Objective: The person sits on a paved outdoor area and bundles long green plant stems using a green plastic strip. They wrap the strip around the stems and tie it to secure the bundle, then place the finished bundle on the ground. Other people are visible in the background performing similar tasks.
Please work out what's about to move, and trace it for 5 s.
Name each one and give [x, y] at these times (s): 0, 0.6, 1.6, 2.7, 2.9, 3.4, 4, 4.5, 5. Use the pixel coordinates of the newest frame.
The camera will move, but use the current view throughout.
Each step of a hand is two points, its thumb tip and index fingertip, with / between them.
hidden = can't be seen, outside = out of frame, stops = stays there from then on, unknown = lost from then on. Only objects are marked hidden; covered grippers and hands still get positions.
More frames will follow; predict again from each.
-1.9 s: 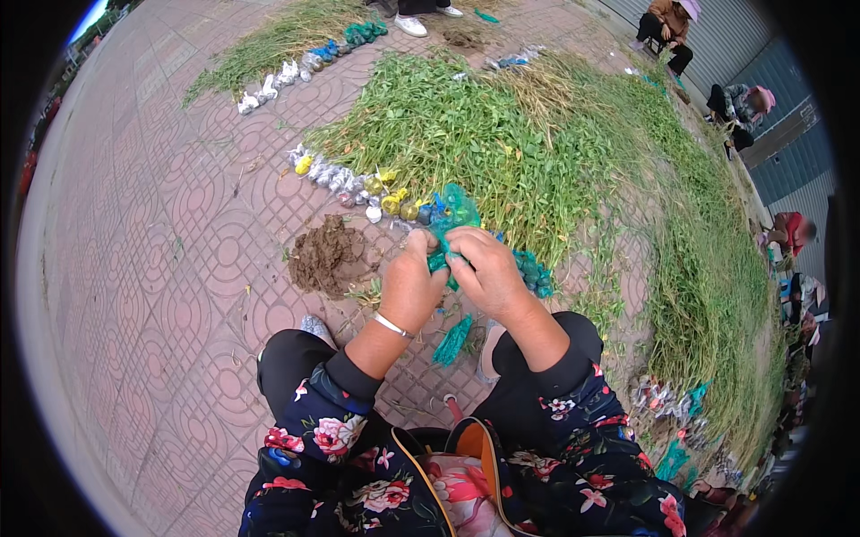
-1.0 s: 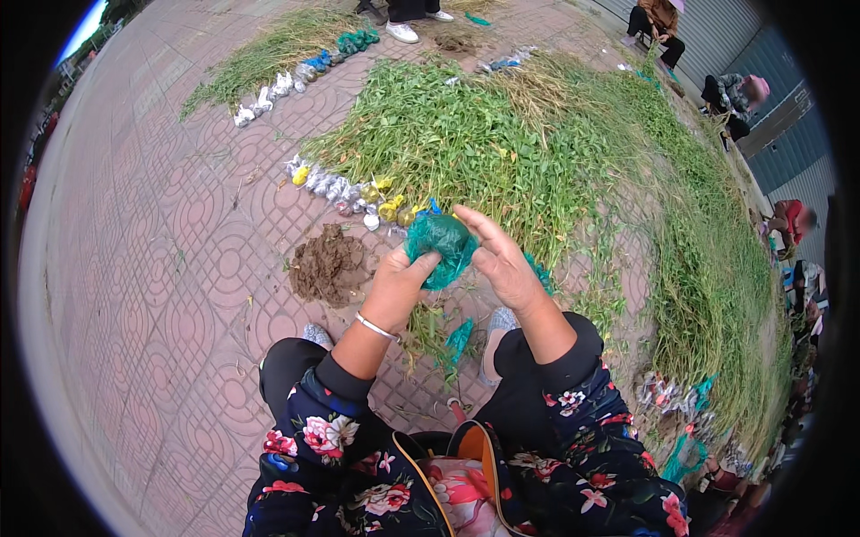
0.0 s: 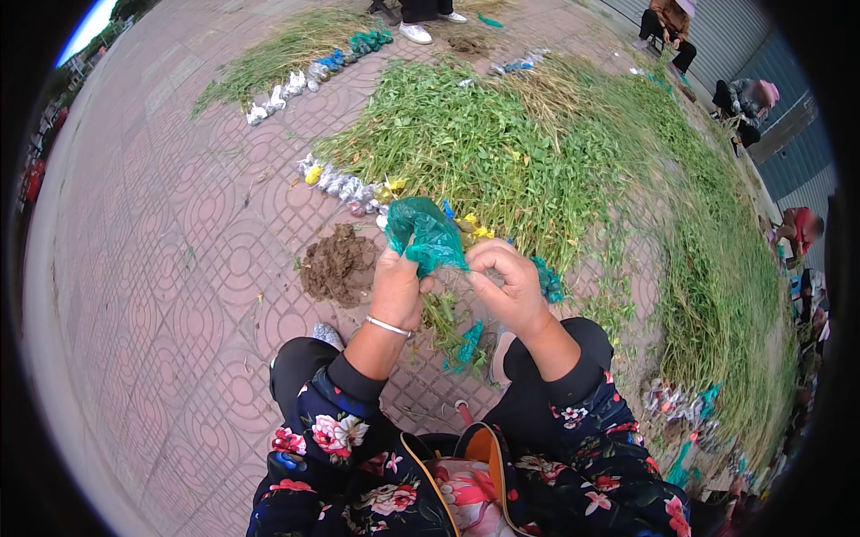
green plastic wrap: [423, 234] [456, 243] [463, 259] [467, 268] [462, 270] [460, 265] [459, 272] [467, 272] [468, 281]
bunch of leafy green stems: [439, 315] [385, 297] [381, 308] [429, 341] [423, 344] [435, 344] stops
left hand: [418, 235]/[426, 228] [447, 269]/[448, 253] [469, 298]/[456, 275] [452, 260]/[459, 273] [449, 263]/[452, 269] [438, 261]/[439, 259] [439, 254]/[443, 257] [442, 266]/[445, 255] [472, 300]/[461, 256]
right hand: [471, 278]/[476, 270] [464, 266]/[469, 264] [467, 283]/[471, 282] [452, 279]/[456, 253] [448, 279]/[454, 249] [452, 275]/[460, 248] [444, 285]/[454, 250] [458, 271]/[461, 256] [467, 266]/[468, 262]

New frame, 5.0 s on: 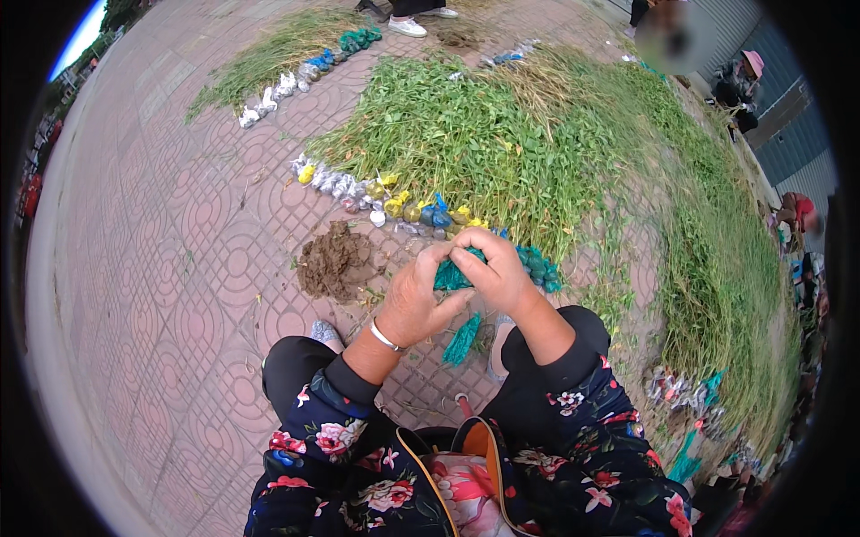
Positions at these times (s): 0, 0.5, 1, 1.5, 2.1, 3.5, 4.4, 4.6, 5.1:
green plastic wrap: [457, 271] [456, 252] [431, 232] [420, 224] [414, 221] [429, 234] [437, 243] [438, 248] [447, 254]
left hand: [462, 290]/[448, 245] [446, 267]/[448, 243] [417, 243]/[426, 237] [409, 236]/[416, 229] [397, 232]/[408, 233] [417, 241]/[422, 231] [424, 246]/[433, 248] [424, 249]/[435, 254] [440, 263]/[448, 260]
right hand: [455, 255]/[456, 252] [469, 229]/[455, 235] [461, 255]/[456, 250] [465, 274]/[461, 274] [473, 249]/[473, 244] [449, 261]/[456, 259] [464, 249]/[454, 237] [457, 254]/[442, 224] [447, 258]/[436, 231]

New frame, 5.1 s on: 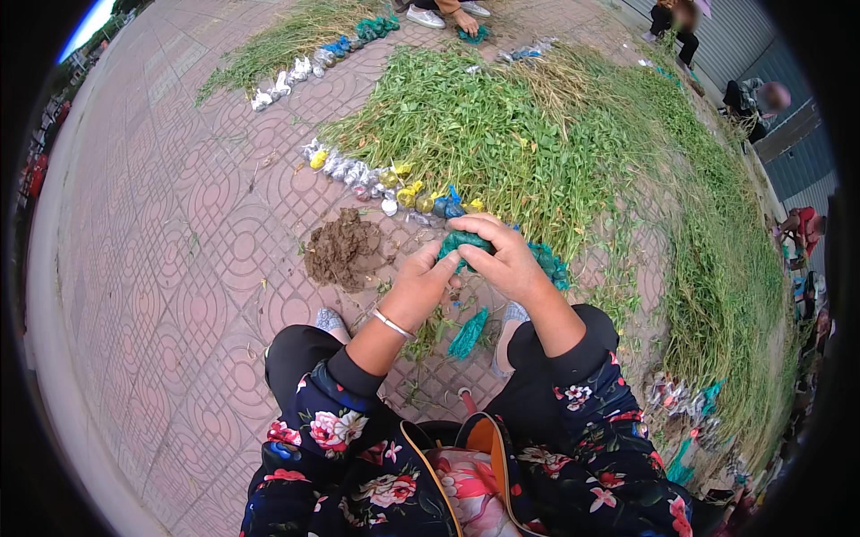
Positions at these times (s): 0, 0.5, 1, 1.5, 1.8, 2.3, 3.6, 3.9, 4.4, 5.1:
green plastic wrap: [464, 247] [464, 245] [448, 253] [464, 253] [467, 257] [468, 253] [477, 263] [477, 266] [474, 259] [472, 257]
bunch of leafy green stems: [430, 333] [428, 340] [441, 336] [454, 331] [441, 343] [435, 332] hidden hidden hidden [422, 344]
left hand: [457, 256]/[463, 254] [459, 258]/[449, 249] [453, 261]/[448, 255] [453, 254]/[454, 249] [460, 262]/[462, 259] [456, 267]/[461, 259] [469, 275]/[460, 256] [474, 275]/[466, 255] [471, 271]/[466, 258] [464, 262]/[468, 263]
right hand: [464, 252]/[455, 224] [467, 246]/[462, 223] [455, 251]/[450, 229] [456, 276]/[453, 223] [452, 261]/[452, 235] [453, 248]/[454, 240] [470, 236]/[470, 245] [473, 238]/[470, 249] [478, 228]/[469, 243] [460, 253]/[458, 240]

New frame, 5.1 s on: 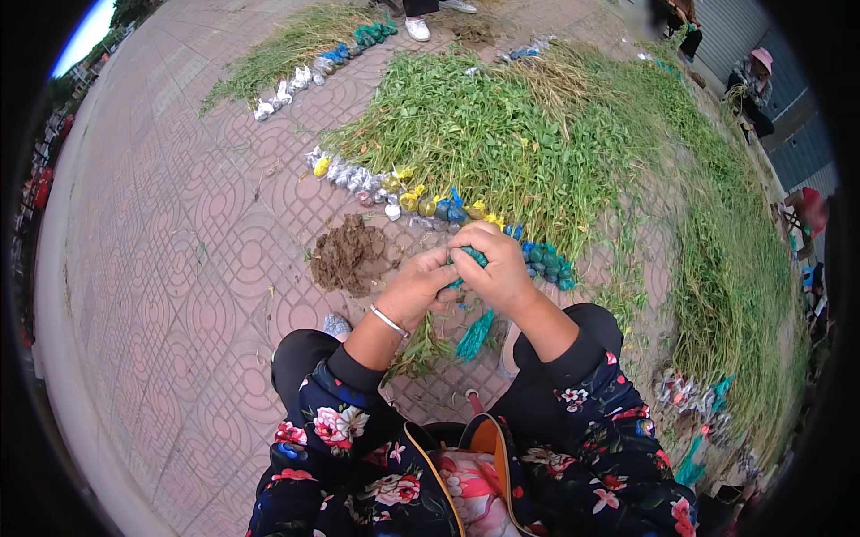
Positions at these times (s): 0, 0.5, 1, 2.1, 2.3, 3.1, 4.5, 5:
green plastic wrap: [470, 259] [463, 255] [469, 259] [466, 274] [466, 249] [468, 252] [455, 271] [460, 246]
left hand: [462, 264]/[467, 265] [457, 258]/[451, 257] [455, 256]/[456, 257] [469, 271]/[465, 264] [457, 251]/[449, 255] [460, 261]/[457, 260] [463, 279]/[457, 256] [452, 254]/[451, 252]
right hand: [458, 255]/[456, 243] [458, 246]/[449, 230] [461, 249]/[459, 246] [455, 240]/[453, 251] [458, 244]/[456, 218] [454, 248]/[456, 240] [454, 244]/[460, 254] [482, 215]/[464, 219]

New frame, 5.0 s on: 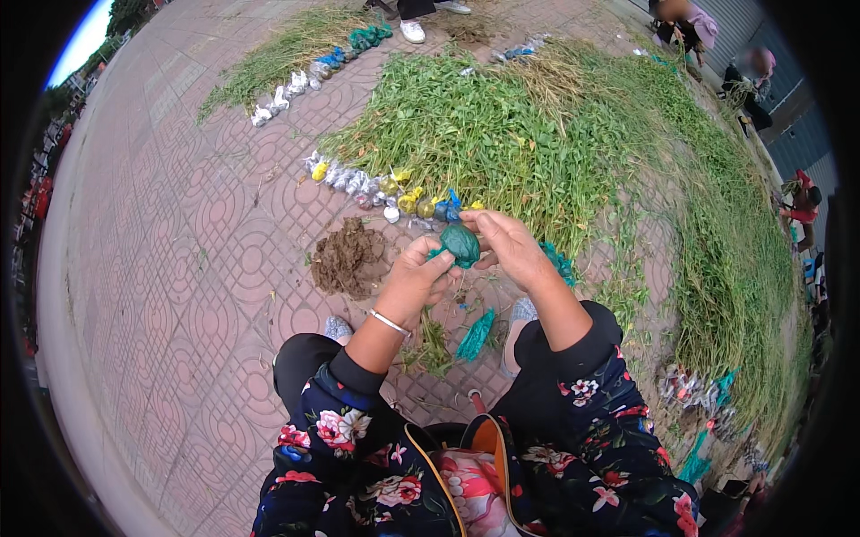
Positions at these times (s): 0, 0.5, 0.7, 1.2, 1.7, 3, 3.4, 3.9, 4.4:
green plastic wrap: [458, 246] [467, 259] [456, 244] [444, 236] [441, 236] [475, 266] [473, 252] stops
bunch of leafy green stems: [429, 340] [447, 350] [439, 341] [448, 331] [447, 322] [453, 342] [433, 339] [438, 343] [460, 339]
left hand: [450, 254]/[449, 251] [458, 263]/[461, 262] [447, 250]/[455, 246] [440, 244]/[447, 241] [436, 248]/[443, 241] [470, 266]/[476, 272] [467, 268]/[468, 256] [463, 270]/[463, 262] [456, 257]/[457, 256]
right hand: [480, 214]/[462, 219] [455, 254]/[449, 238] [471, 234]/[464, 213] [460, 250]/[467, 245] [453, 259]/[460, 261] [463, 268]/[457, 240] [463, 244]/[459, 233] [455, 250]/[454, 242] [479, 230]/[459, 224]

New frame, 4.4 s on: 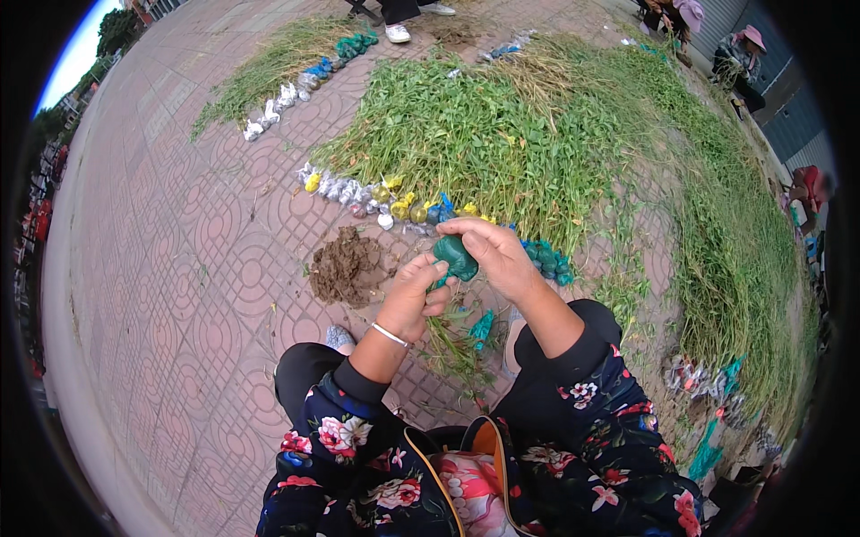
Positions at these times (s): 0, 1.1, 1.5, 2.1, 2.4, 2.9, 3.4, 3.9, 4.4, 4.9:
green plastic wrap: [454, 258] [449, 256] [447, 260] [448, 266] [446, 264] [443, 270] [444, 284] [454, 273] [451, 275] [437, 240]
bunch of leafy green stems: [451, 344] [443, 349] [427, 319] [426, 343] [424, 338] [426, 339] [437, 348] [433, 337] [437, 332] [433, 325]
left hand: [444, 263]/[445, 261] [442, 267]/[451, 261] [442, 270]/[442, 250] [447, 279]/[448, 265] [444, 272]/[443, 264] [445, 273]/[447, 264] [447, 277]/[451, 274] [444, 273]/[456, 269] [451, 275]/[466, 272] [435, 263]/[441, 249]
right hand: [463, 235]/[444, 230] [452, 257]/[438, 223] [486, 213]/[459, 216] [451, 248]/[440, 228] [437, 264]/[431, 242] [436, 264]/[431, 249] [438, 263]/[430, 259] [440, 251]/[438, 251] [446, 249]/[438, 251] [469, 235]/[473, 238]

